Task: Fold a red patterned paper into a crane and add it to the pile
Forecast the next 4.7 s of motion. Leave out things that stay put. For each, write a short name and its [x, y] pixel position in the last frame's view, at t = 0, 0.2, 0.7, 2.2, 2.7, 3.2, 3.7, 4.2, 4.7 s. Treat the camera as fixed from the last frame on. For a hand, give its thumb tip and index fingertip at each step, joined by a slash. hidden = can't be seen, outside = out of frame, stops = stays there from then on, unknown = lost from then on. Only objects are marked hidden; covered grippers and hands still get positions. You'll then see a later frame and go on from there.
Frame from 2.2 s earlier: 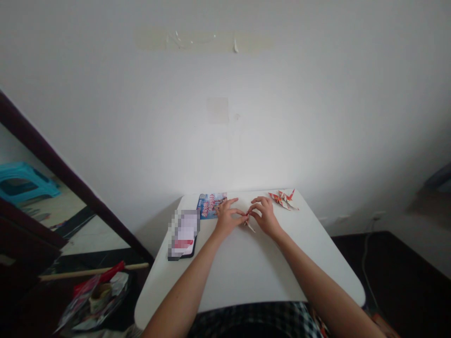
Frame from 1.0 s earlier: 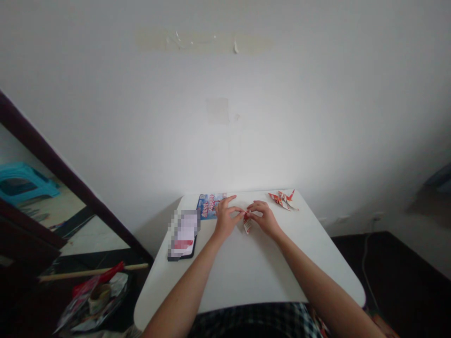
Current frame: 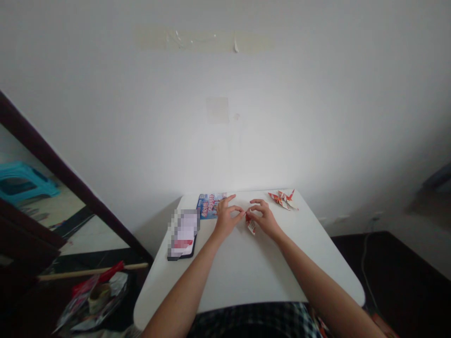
red patterned paper crane: [250, 220] [250, 220] [250, 218] [242, 213] [243, 208] [243, 217] stops

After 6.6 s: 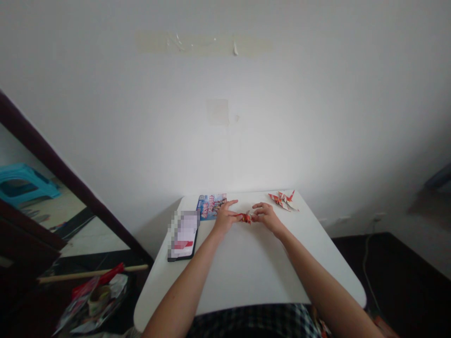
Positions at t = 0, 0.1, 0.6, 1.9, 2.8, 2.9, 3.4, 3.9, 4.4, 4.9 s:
red patterned paper crane: [246, 218] [246, 220] [246, 218] [246, 218] [245, 217] [245, 218] [245, 218] [245, 218] [253, 207] [266, 201]
right hand: [251, 217]/[251, 218] [251, 219]/[251, 220] [251, 218]/[252, 219] [251, 217]/[252, 219] [253, 216]/[253, 219] [253, 217]/[253, 219] [252, 218]/[252, 210] [253, 222]/[251, 214] [258, 211]/[259, 208] [269, 205]/[272, 205]

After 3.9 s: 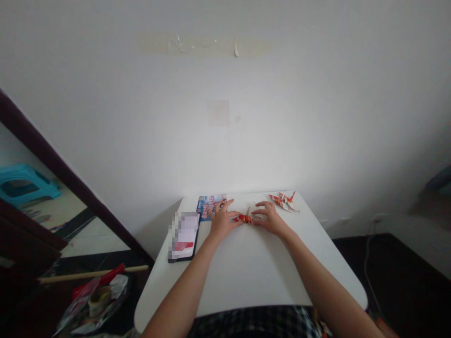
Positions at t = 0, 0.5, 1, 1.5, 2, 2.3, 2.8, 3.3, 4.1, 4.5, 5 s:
red patterned paper crane: [246, 219] [254, 208] [266, 202] stops
blue printed paper sheet: [211, 207] [211, 207] [211, 207] [211, 206] [213, 206] [216, 206] [225, 207] [239, 216] [242, 218] stops
left hand: [242, 222]/[242, 216] [240, 221]/[239, 210] [238, 219]/[239, 213] [234, 216]/[231, 207] [234, 217]/[231, 207] [235, 216]/[231, 205] [235, 213]/[236, 213] [239, 221]/[239, 211] [243, 222]/[236, 209] [242, 222]/[235, 210] [244, 222]/[241, 209]
right hand: [253, 223]/[251, 215] [259, 212]/[260, 209] [270, 206]/[272, 205] [271, 206]/[273, 207] [271, 203]/[271, 204] [258, 210]/[255, 209] [250, 221]/[244, 219] [251, 219]/[248, 219] [250, 220]/[252, 207] [253, 219]/[252, 207] [250, 222]/[246, 211]

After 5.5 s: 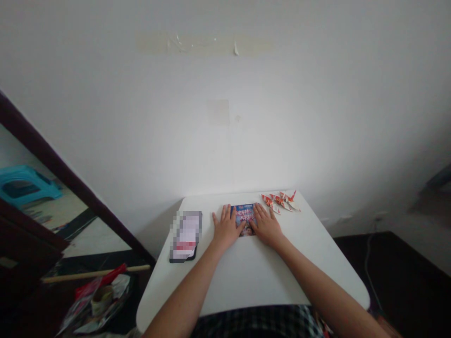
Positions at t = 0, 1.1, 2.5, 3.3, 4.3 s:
left hand: [244, 222]/[237, 208] [240, 231]/[242, 221] [239, 219]/[241, 216] [237, 218]/[238, 214] [236, 217]/[238, 214]
right hand: [251, 220]/[252, 207] [253, 237]/[246, 219] [260, 215]/[253, 211] [253, 217]/[251, 216] [252, 217]/[250, 214]

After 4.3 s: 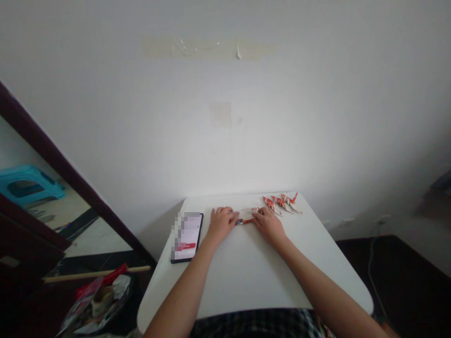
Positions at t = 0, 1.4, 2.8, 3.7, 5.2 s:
left hand: [238, 218]/[239, 215] [237, 218]/[239, 215] [242, 221]/[237, 213] [238, 223]/[237, 213] [245, 227]/[238, 221]

